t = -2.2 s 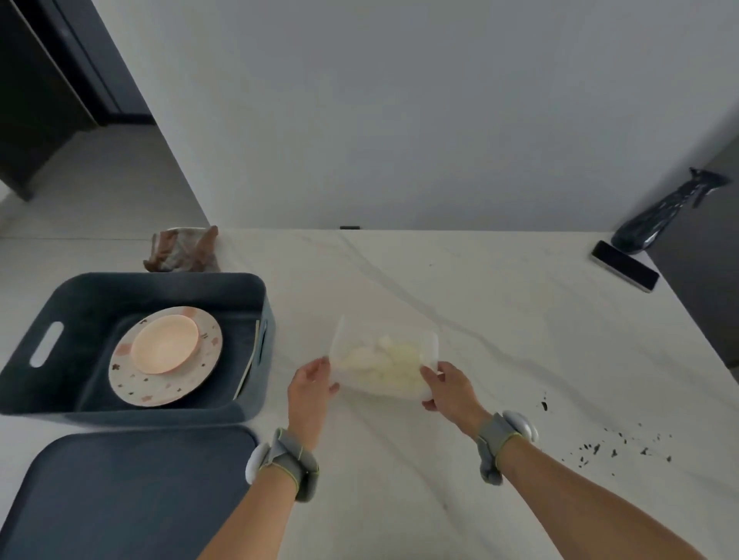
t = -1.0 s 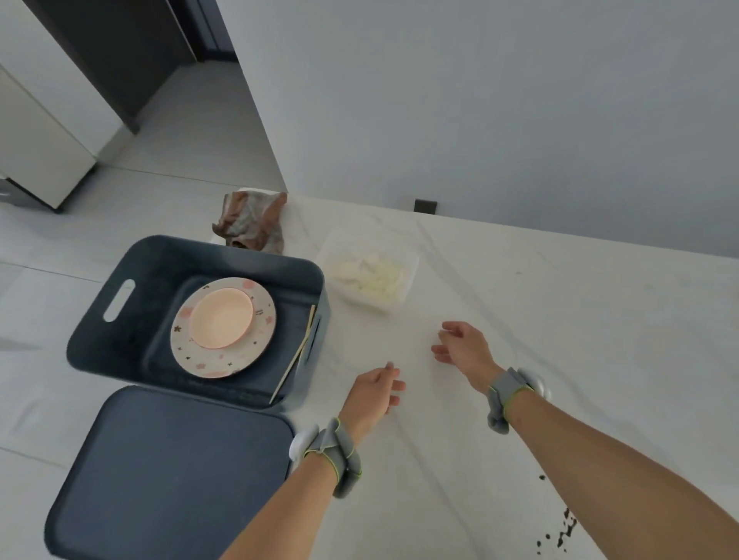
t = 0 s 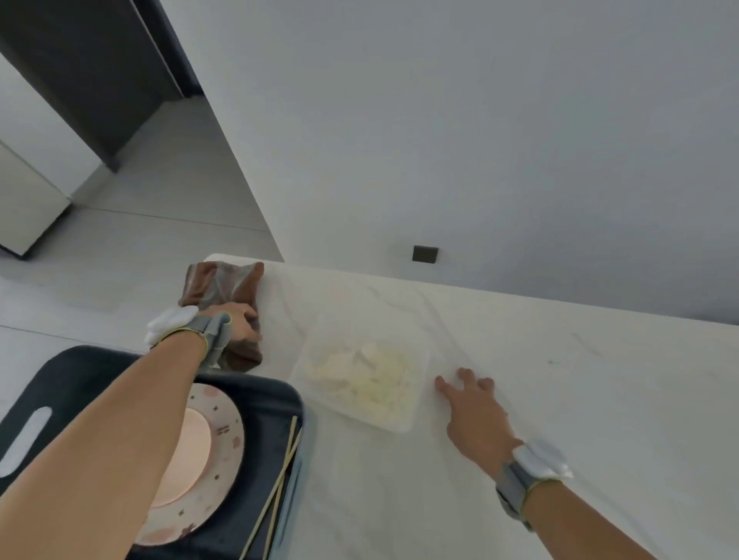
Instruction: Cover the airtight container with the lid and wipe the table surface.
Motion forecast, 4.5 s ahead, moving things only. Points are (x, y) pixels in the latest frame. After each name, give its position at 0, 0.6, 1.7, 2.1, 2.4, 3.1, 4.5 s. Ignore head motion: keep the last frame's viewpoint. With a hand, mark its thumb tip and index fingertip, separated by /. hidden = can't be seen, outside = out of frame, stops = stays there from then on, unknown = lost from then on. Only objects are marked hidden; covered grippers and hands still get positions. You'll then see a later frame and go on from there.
brown and gray cloth: (225, 303) (255, 207) outside outside outside outside outside
left hand: (263, 337)/(253, 315) (244, 243)/(236, 218) outside outside outside outside outside
right hand: (464, 413)/(438, 375) (468, 397)/(457, 361) outside outside outside outside outside

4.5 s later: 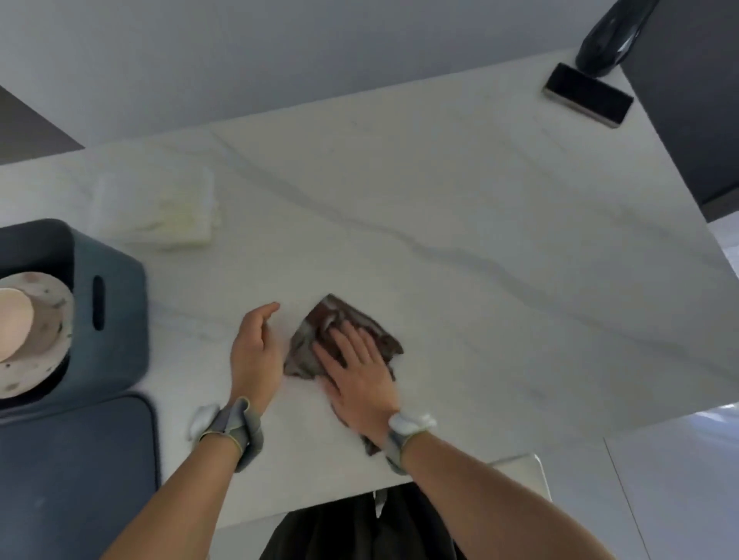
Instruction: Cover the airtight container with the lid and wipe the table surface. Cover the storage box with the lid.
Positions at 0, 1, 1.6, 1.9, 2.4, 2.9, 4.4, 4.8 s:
brown and gray cloth: (344, 356) (501, 283) (378, 350) (293, 387) (170, 430) (139, 449) stops
dark blue storage box lid: (72, 479) (72, 479) (72, 479) (72, 479) (102, 463) (30, 506) outside outside
left hand: (261, 324)/(276, 304) (326, 325)/(336, 309) (242, 372)/(251, 356) (155, 415)/(164, 402) outside outside outside outside
right hand: (325, 373)/(323, 345) (471, 282)/(482, 258) (377, 395)/(384, 342) (289, 393)/(292, 351) (169, 428)/(194, 377) (37, 530)/(75, 458) (7, 343)/(44, 284) (9, 349)/(48, 293)

